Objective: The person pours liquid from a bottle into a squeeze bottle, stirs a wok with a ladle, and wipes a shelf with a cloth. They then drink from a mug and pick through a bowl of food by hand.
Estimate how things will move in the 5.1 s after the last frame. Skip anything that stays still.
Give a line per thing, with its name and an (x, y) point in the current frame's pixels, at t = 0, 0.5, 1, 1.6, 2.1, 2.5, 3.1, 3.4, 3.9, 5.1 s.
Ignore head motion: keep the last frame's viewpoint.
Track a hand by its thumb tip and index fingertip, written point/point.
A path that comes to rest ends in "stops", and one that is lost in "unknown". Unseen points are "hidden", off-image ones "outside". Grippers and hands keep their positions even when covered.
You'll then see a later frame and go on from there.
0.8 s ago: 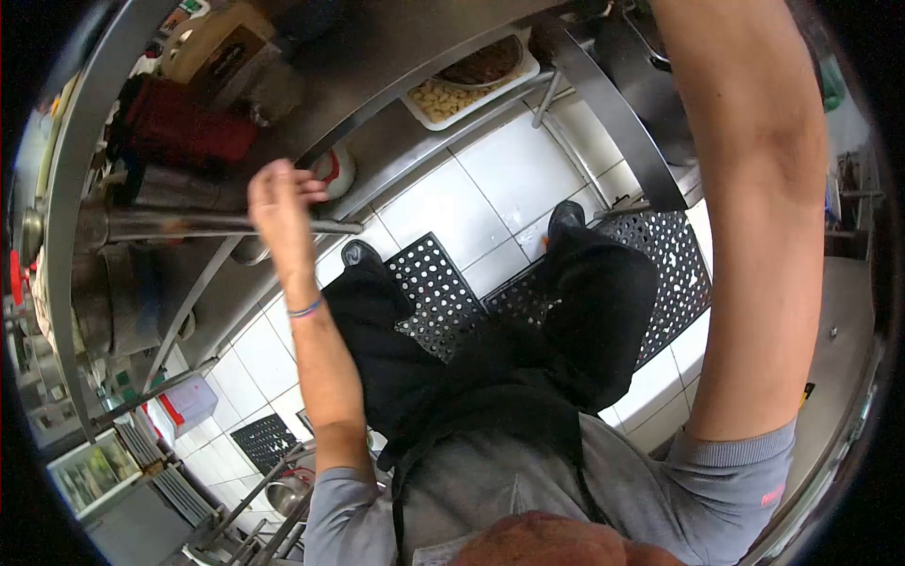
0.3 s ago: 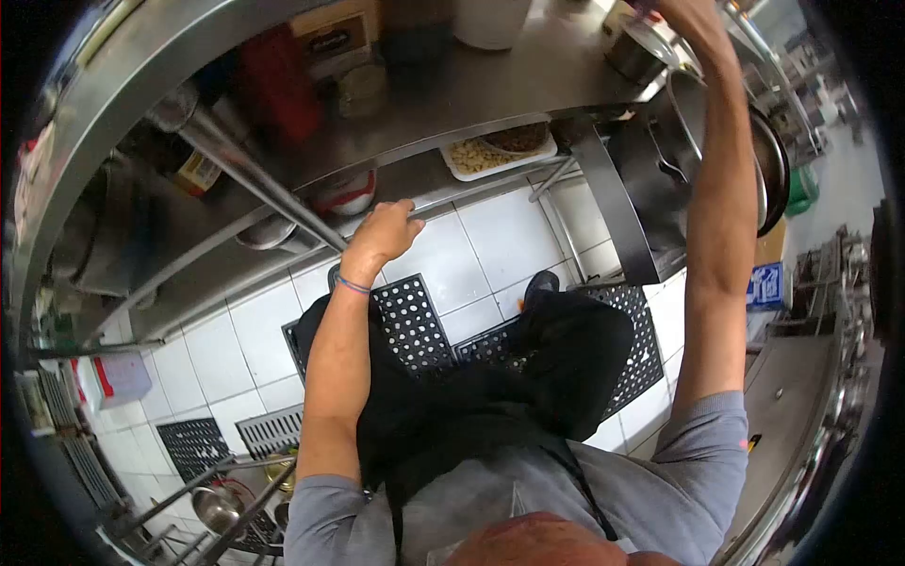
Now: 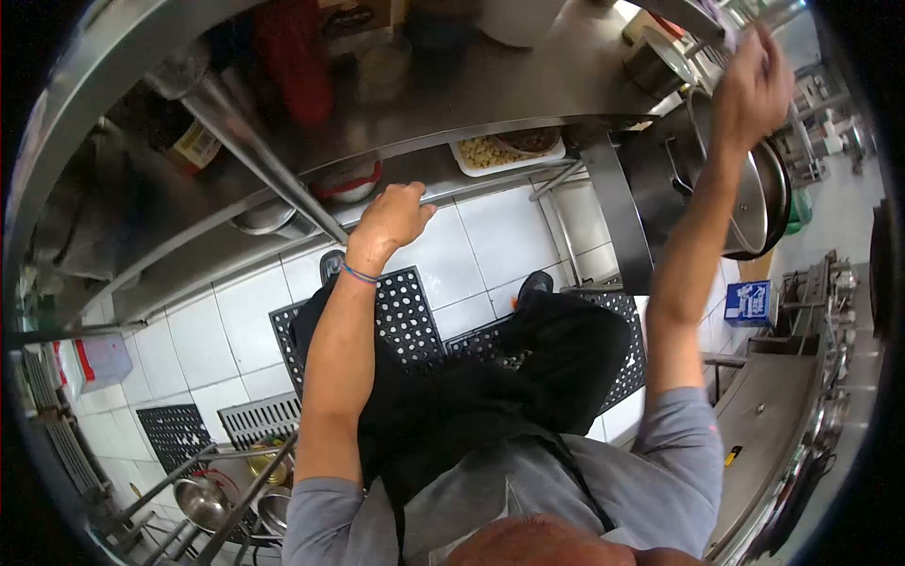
metal bowl of fried food pieces: (527, 140) (528, 141) (529, 167) (583, 85) (571, 143) (544, 236) (525, 240) (514, 226) (532, 226) (542, 241)
left hand: (431, 209)/(418, 199) (431, 204)/(419, 193) (427, 202)/(414, 189) (446, 217)/(433, 202) (477, 153)/(489, 166) (475, 250)/(480, 247) (473, 261)/(479, 234) (469, 255)/(472, 234) (475, 249)/(479, 229) (493, 257)/(499, 231)
right hand: (734, 30)/(738, 26) (522, 146)/(522, 147) (559, 191)/(547, 185) (608, 117)/(596, 114) (601, 198)/(591, 171) (627, 232)/(588, 222) (623, 231)/(615, 235) (601, 229)/(604, 223) (603, 227)/(599, 222) (563, 244)/(563, 225)

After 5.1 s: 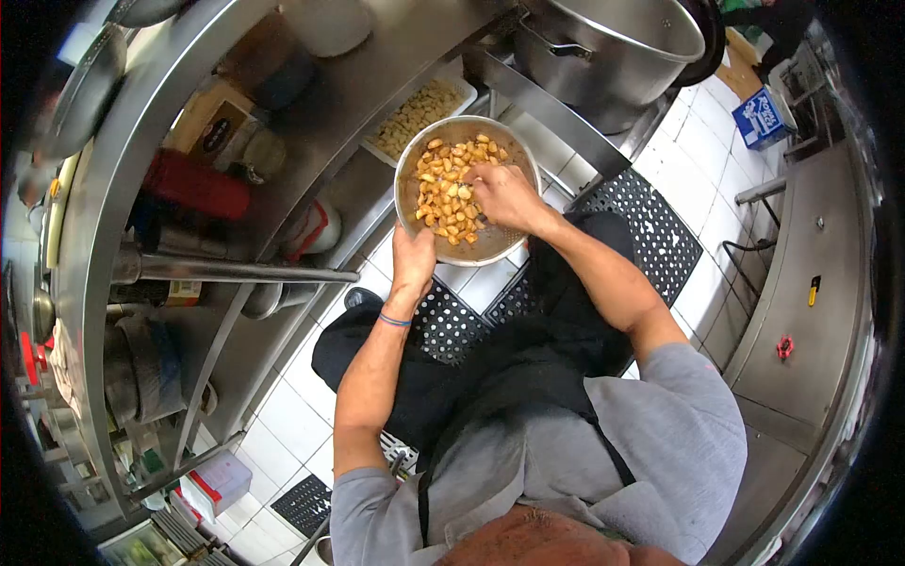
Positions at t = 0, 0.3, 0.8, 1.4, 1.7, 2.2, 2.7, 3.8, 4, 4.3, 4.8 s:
metal bowl of fried food pieces: (467, 190) (464, 194) (477, 203) (422, 188) (431, 191) (430, 193) (421, 194) (426, 189) (419, 192) (426, 192) (427, 189)
left hand: (431, 230)/(427, 204) (426, 231)/(419, 206) (433, 236)/(429, 206) (403, 240)/(397, 214) (404, 234)/(401, 213) (401, 228)/(395, 205) (397, 232)/(392, 207) (403, 229)/(396, 209) (399, 231)/(384, 206) stops
right hand: (483, 180)/(475, 164) (480, 178)/(472, 160) (463, 185)/(454, 173) (554, 263)/(566, 238) (544, 280)/(561, 255) (503, 256)/(508, 256) (501, 285)/(503, 296) (506, 261)/(510, 267) (524, 262)/(530, 265) (543, 263)/(553, 263) (543, 264)/(555, 259)

